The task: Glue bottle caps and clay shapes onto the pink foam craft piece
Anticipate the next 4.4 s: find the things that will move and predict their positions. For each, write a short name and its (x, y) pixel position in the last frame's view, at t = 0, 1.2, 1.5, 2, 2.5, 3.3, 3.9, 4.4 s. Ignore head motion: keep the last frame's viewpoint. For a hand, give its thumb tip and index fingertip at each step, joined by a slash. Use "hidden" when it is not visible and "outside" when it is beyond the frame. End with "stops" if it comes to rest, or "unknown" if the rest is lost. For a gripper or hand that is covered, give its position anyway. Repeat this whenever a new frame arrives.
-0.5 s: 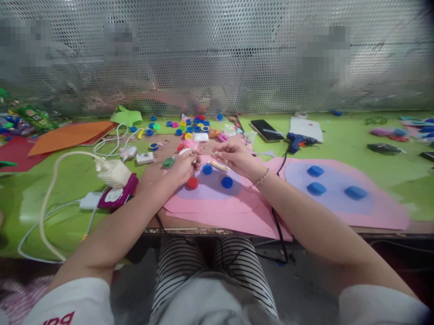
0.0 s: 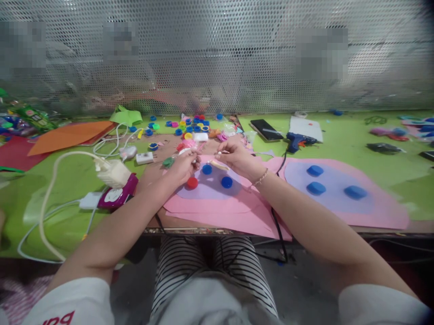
right hand: (215, 157)/(220, 151) (220, 147)/(216, 150) (219, 146)/(217, 150) (219, 148)/(217, 152) (218, 149)/(216, 149) (218, 152)/(221, 149) (222, 141)/(223, 151) (218, 150)/(222, 152)

